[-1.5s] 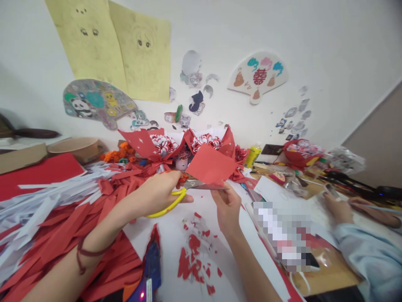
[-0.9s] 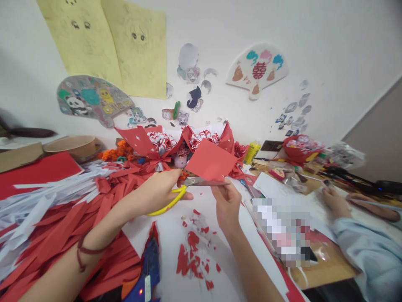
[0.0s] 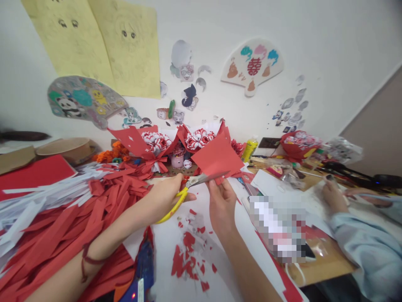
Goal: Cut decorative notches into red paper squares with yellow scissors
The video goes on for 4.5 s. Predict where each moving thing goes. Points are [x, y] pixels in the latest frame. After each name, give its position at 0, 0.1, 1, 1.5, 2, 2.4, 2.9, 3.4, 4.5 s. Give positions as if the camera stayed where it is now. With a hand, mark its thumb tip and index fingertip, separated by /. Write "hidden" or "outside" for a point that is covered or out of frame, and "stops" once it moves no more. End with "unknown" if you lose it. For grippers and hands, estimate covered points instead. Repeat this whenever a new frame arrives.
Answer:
red paper square: [217, 159] [218, 159] [217, 158] [203, 165] [202, 164] [202, 165] [202, 165] [207, 164] [219, 159]
left hand: [197, 193]/[183, 191] [198, 194]/[184, 191] [194, 192]/[179, 190] [188, 193]/[174, 181] [186, 195]/[170, 183] [184, 192]/[171, 184] [184, 193]/[172, 186] [185, 191]/[173, 186] [189, 191]/[176, 190]

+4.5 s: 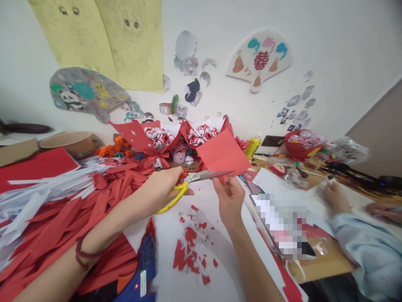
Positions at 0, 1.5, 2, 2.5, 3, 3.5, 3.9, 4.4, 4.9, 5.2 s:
red paper square: [223, 155] [222, 157] [218, 155] [219, 160] [227, 168] [218, 156] [222, 155] [220, 157] [223, 155] [223, 154]
left hand: [192, 186]/[178, 185] [194, 189]/[185, 177] [192, 189]/[182, 179] [193, 189]/[181, 177] [196, 190]/[183, 179] [194, 189]/[184, 176] stops

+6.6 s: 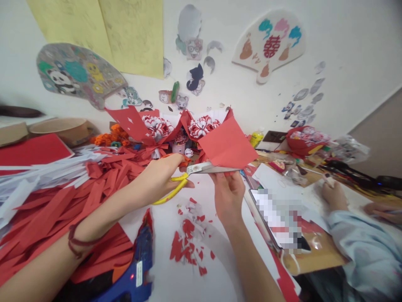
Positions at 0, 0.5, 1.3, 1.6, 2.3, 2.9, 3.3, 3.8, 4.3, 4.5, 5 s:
red paper square: [228, 146] [228, 146] [225, 146] [224, 146] [223, 146] [248, 157] [248, 158] [245, 158] [243, 156] stops
left hand: [194, 184]/[184, 169] [191, 182]/[184, 169] [187, 181]/[179, 172] [186, 181]/[177, 172] [185, 181]/[177, 172] [201, 187]/[184, 180] [198, 185]/[184, 180] [198, 184]/[185, 179] [195, 184]/[182, 179] [192, 183]/[180, 178] [189, 183]/[179, 178]

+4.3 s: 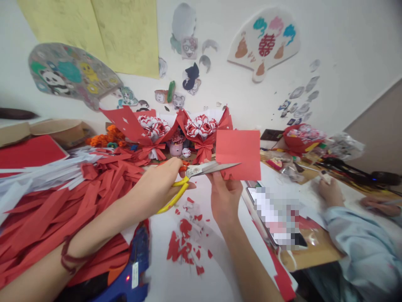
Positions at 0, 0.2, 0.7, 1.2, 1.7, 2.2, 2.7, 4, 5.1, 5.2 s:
yellow-handled scissors: [187, 175] [187, 175] [186, 175] [186, 175] [186, 174] [186, 174] [185, 175] [170, 169] outside [20, 293]
red paper square: [238, 154] [238, 154] [236, 153] [233, 155] [232, 153] [231, 154] [229, 152] [241, 156] [192, 155] [186, 152]
left hand: [191, 183]/[177, 178] [188, 182]/[176, 177] [185, 182]/[175, 177] [185, 181]/[175, 177] [184, 182]/[175, 176] [185, 182]/[175, 177] [185, 182]/[175, 177] [166, 171]/[162, 164] [32, 280]/[46, 262] [62, 273]/[58, 259]
right hand: [215, 170]/[219, 160] [215, 170]/[218, 163] [215, 170]/[217, 162] [215, 172]/[219, 163] [215, 172]/[218, 164] [216, 172]/[220, 164] [216, 172]/[220, 163] [230, 165]/[230, 162] [379, 132]/[344, 128] [315, 141]/[298, 134]

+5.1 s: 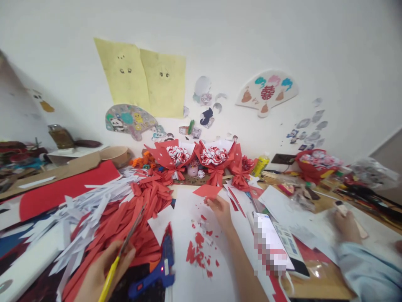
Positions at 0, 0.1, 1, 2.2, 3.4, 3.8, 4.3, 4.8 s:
yellow-handled scissors: [119, 256] [123, 257] [138, 187] [164, 187] [162, 187] [163, 187] [160, 187] [160, 191]
red paper square: [207, 191] [204, 190] [166, 170] [176, 158] [179, 156] [181, 158] [179, 155] [178, 162]
left hand: [132, 249]/[130, 244] [140, 251]/[133, 244] [157, 180]/[150, 180] [168, 187]/[165, 184] [167, 186]/[162, 188] [167, 188]/[162, 191] [162, 189]/[156, 185] [159, 193]/[155, 187]
right hand: [304, 194]/[290, 188] [273, 194]/[264, 189] [167, 182]/[168, 183] [178, 165]/[176, 168] [172, 168]/[168, 176] [170, 169]/[168, 177] [179, 166]/[177, 174] [184, 173]/[183, 177]

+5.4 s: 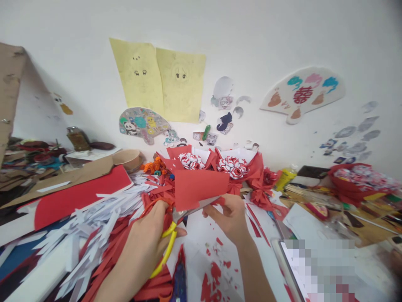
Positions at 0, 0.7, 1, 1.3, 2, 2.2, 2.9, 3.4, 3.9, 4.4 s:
yellow-handled scissors: [175, 221] [177, 219] [177, 219] [177, 218] [179, 218] stops
red paper square: [200, 188] [202, 184] [202, 182] [203, 179] [210, 172] [206, 173] stops
left hand: [178, 224]/[168, 219] [176, 224]/[170, 224] [176, 223]/[171, 224] [177, 221]/[170, 222] [186, 221]/[177, 219] [190, 218]/[183, 212] [192, 216]/[183, 207] [192, 215]/[182, 205] [192, 215]/[181, 207] [187, 215]/[178, 211]
right hand: [207, 206]/[205, 214] [203, 201]/[204, 212] [202, 200]/[202, 211] [200, 199]/[200, 209] [208, 192]/[205, 194] [206, 192]/[204, 196] [203, 194]/[201, 198] [203, 193]/[201, 198] [204, 194]/[202, 198] [206, 196]/[204, 199]

